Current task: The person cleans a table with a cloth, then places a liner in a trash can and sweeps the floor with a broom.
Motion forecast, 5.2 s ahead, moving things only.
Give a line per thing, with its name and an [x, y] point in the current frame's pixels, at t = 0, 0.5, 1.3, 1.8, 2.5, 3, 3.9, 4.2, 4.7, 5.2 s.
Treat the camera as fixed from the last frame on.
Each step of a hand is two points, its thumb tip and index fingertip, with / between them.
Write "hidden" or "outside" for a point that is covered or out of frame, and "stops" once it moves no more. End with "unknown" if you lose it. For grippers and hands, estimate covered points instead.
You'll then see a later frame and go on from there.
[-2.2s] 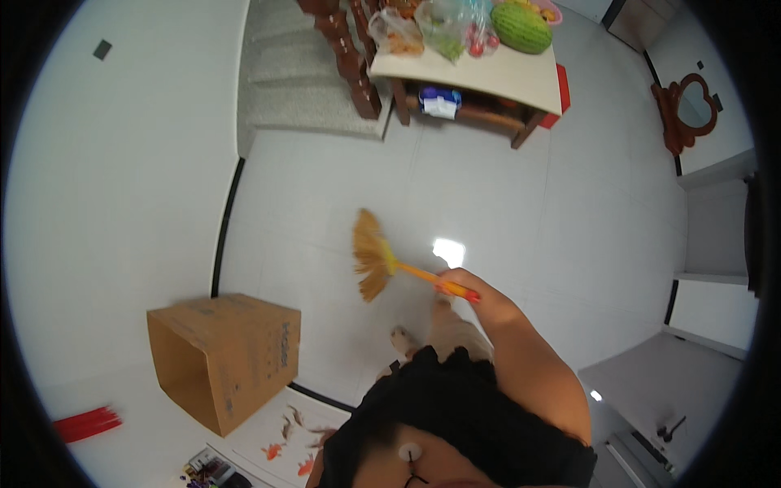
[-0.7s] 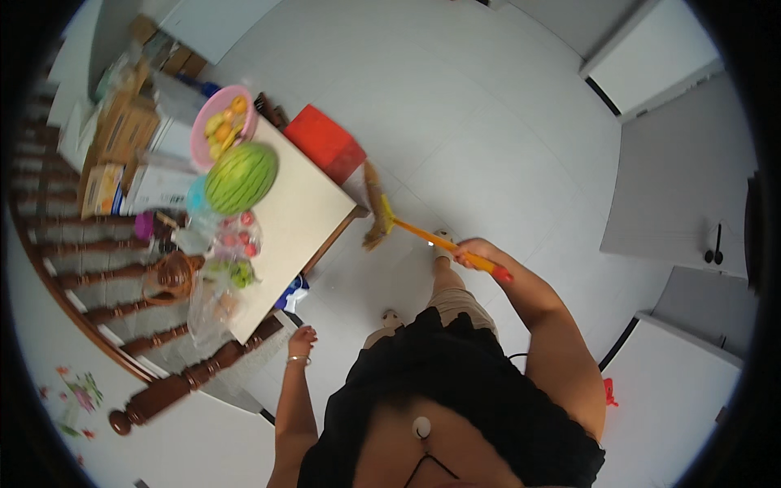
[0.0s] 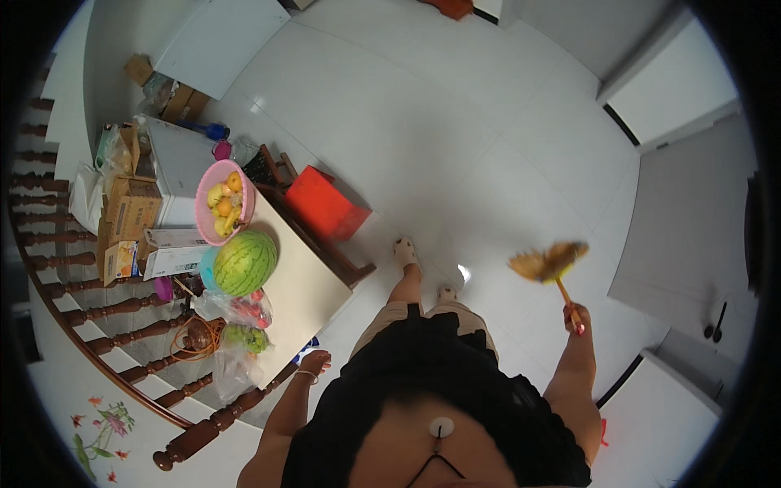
straw broom with orange handle: [558, 279] [484, 170] [330, 68] [432, 41] [251, 14] [248, 29] outside outside outside outside
left hand: [327, 358]/[328, 358] [314, 254]/[316, 257] [270, 174]/[275, 181] [267, 161]/[266, 165] [234, 94]/[234, 94] [224, 68]/[227, 76] [217, 59]/[219, 62] [223, 46]/[224, 51] [251, 7]/[252, 12] outside
right hand: [569, 300]/[567, 301] [495, 180]/[500, 183] [353, 71]/[355, 76] [435, 40]/[435, 39] [262, 19]/[265, 21] [254, 31]/[256, 32] outside outside outside [356, 1]/[359, 7]

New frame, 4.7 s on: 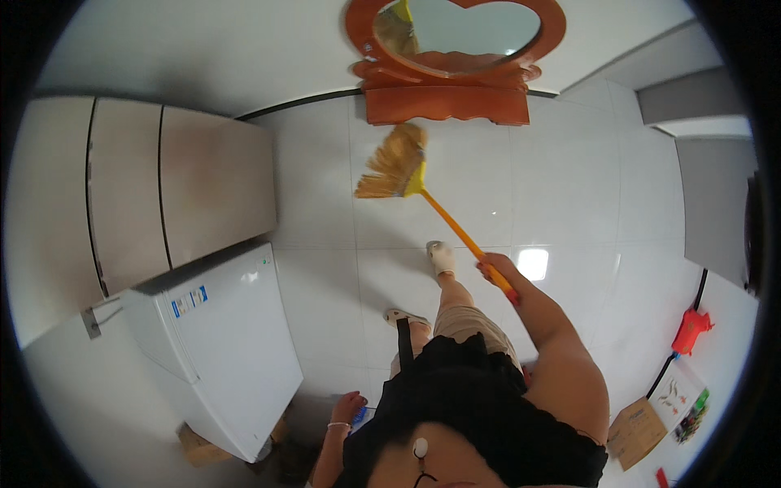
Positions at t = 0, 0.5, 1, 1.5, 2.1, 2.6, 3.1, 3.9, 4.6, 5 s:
straw broom with orange handle: [426, 195] [453, 187] [496, 191] [445, 213] [478, 234] [481, 197] [513, 173] [577, 252] [592, 275] [657, 273]
left hand: [357, 397]/[359, 392] [333, 330]/[333, 326] [308, 309]/[307, 307] [330, 303]/[328, 301] [373, 321]/[366, 317] [384, 308]/[378, 305] [388, 310]/[383, 308] [382, 304]/[377, 301] [397, 296]/[389, 294] [388, 261]/[383, 264]
right hand: [479, 256]/[478, 261] [503, 271]/[508, 274] [502, 282]/[502, 285] [457, 323]/[455, 316] [482, 312]/[477, 316] [513, 265]/[516, 261] [525, 264]/[522, 265] [542, 356]/[538, 352] [585, 335]/[584, 328] [617, 313]/[618, 315]

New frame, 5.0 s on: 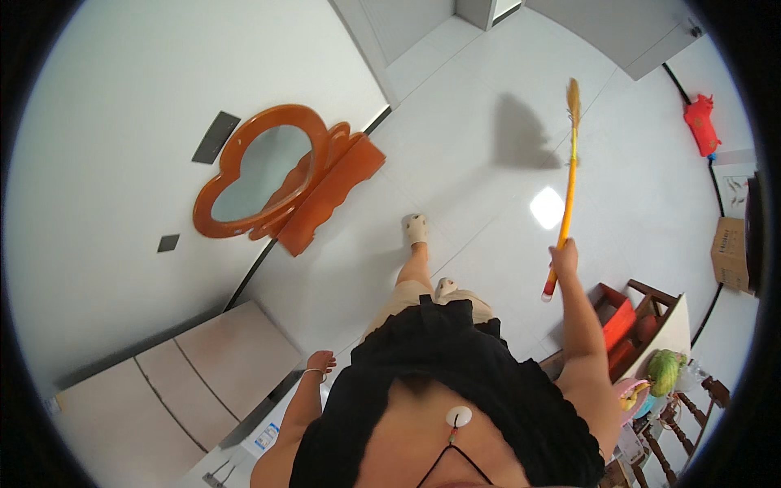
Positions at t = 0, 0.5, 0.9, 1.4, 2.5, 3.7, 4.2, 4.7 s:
straw broom with orange handle: [572, 171] [450, 134] [528, 107] [587, 43] [600, 21] [655, 90] [579, 169] [613, 142]
left hand: [333, 349]/[335, 351] [332, 202]/[334, 203] [372, 205]/[370, 210] [391, 143]/[391, 151] [407, 35]/[405, 41] outside outside [579, 4]/[574, 5]
right hand: [557, 249]/[563, 248] [499, 191]/[492, 195] [571, 136]/[571, 137] [554, 67]/[554, 70] [584, 37]/[587, 39] [634, 113]/[641, 116] [544, 132]/[542, 140] [614, 123]/[613, 124]

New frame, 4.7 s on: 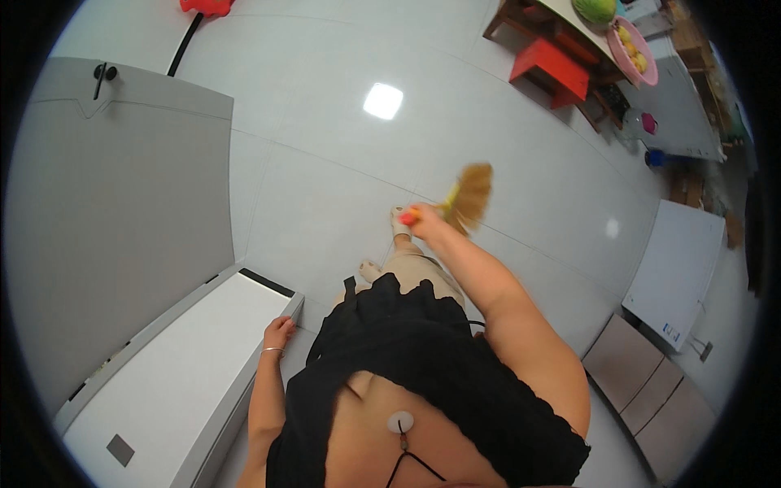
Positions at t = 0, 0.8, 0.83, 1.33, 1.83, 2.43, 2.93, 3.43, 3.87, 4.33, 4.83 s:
straw broom with orange handle: [447, 206] [247, 175] [242, 187] [239, 153] [223, 21] outside outside [229, 9] outside outside [189, 21]
gray door with black lever handle: [122, 213] [122, 213] [122, 213] [122, 213] [122, 213] [70, 157] [66, 155] [70, 150] [72, 156] [92, 149] [95, 177]
left hand: [291, 318]/[292, 316] [283, 305]/[285, 310] [280, 300]/[281, 305] [246, 283]/[253, 286] [148, 132]/[135, 135] [124, 78]/[110, 85] [123, 80]/[110, 83] [121, 76]/[109, 78] [122, 76]/[112, 81] [129, 69]/[122, 77] [157, 61]/[152, 71]
right hand: [416, 206]/[418, 208] [315, 178]/[317, 189] [309, 179]/[312, 190] [262, 122]/[267, 118] [271, 12]/[271, 16] [305, 2]/[306, 3] outside [229, 22]/[231, 23] outside outside [189, 35]/[192, 35]

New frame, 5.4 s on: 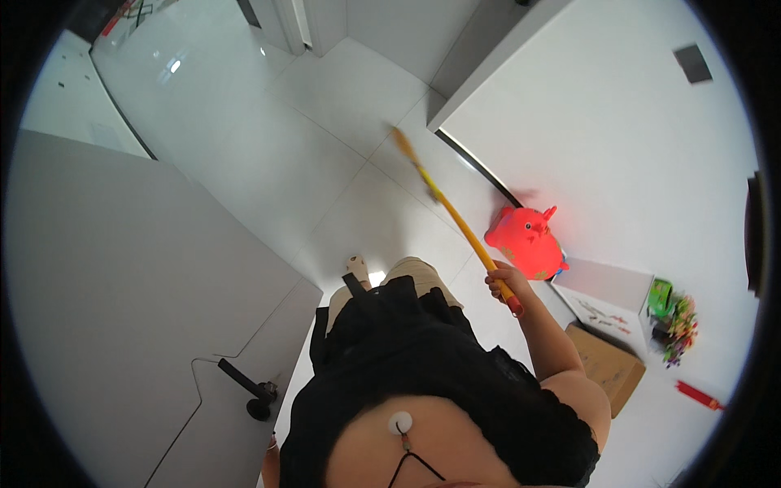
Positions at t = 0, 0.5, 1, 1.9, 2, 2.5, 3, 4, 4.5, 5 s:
straw broom with orange handle: [443, 200] [397, 146] [300, 41] [226, 44] [211, 38] [265, 130] [270, 120] [287, 49] [207, 34] [159, 113]
gray door with black lever handle: [140, 299] [146, 299] [134, 291] [133, 292] [133, 304] [166, 333] [183, 347] [166, 316] [154, 321] [129, 318]
left hand: [264, 424]/[256, 423] [289, 445]/[268, 447] [287, 404]/[272, 425] [267, 375]/[228, 403] [277, 356]/[236, 389] [277, 345]/[242, 387] [278, 343]/[248, 392] [280, 352]/[260, 406] [276, 355]/[263, 398] [253, 337]/[247, 381]
right hand: [492, 272]/[488, 264] [364, 155]/[365, 158] [355, 73]/[357, 75] [262, 34]/[261, 35] [260, 40]/[259, 41] [336, 67]/[343, 73] [277, 70]/[280, 70] [331, 7]/[334, 9] [253, 41]/[253, 37] [192, 55]/[198, 61]

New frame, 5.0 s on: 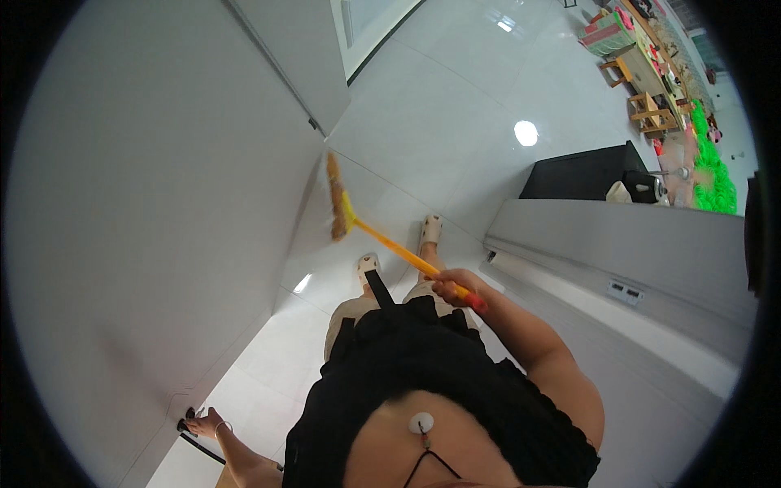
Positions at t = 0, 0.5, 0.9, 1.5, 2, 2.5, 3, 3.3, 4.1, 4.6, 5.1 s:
straw broom with orange handle: [361, 224] [492, 87] [501, 66] [525, 99] [455, 44] [442, 49] [513, 16] [472, 65] [412, 120] [365, 168] [347, 216]
gray door with black lever handle: [146, 226] [137, 191] [137, 191] [146, 132] [175, 32] [175, 32] [175, 32] [176, 345] outside stops
left hand: [206, 412]/[184, 419] [300, 378]/[286, 377] [300, 320]/[291, 320] [246, 385]/[229, 389] [306, 304]/[307, 309] [355, 318]/[339, 324] [319, 340]/[281, 377] [279, 374]/[243, 408] outside outside outside
right hand: [436, 275]/[428, 278] [514, 110]/[513, 114] [529, 155]/[522, 152] [537, 131]/[536, 134] [515, 102]/[503, 106] [488, 54]/[490, 55] [508, 40]/[512, 46] [467, 51]/[473, 58] [312, 213]/[321, 206] [373, 180]/[383, 178] [381, 204]/[381, 192]

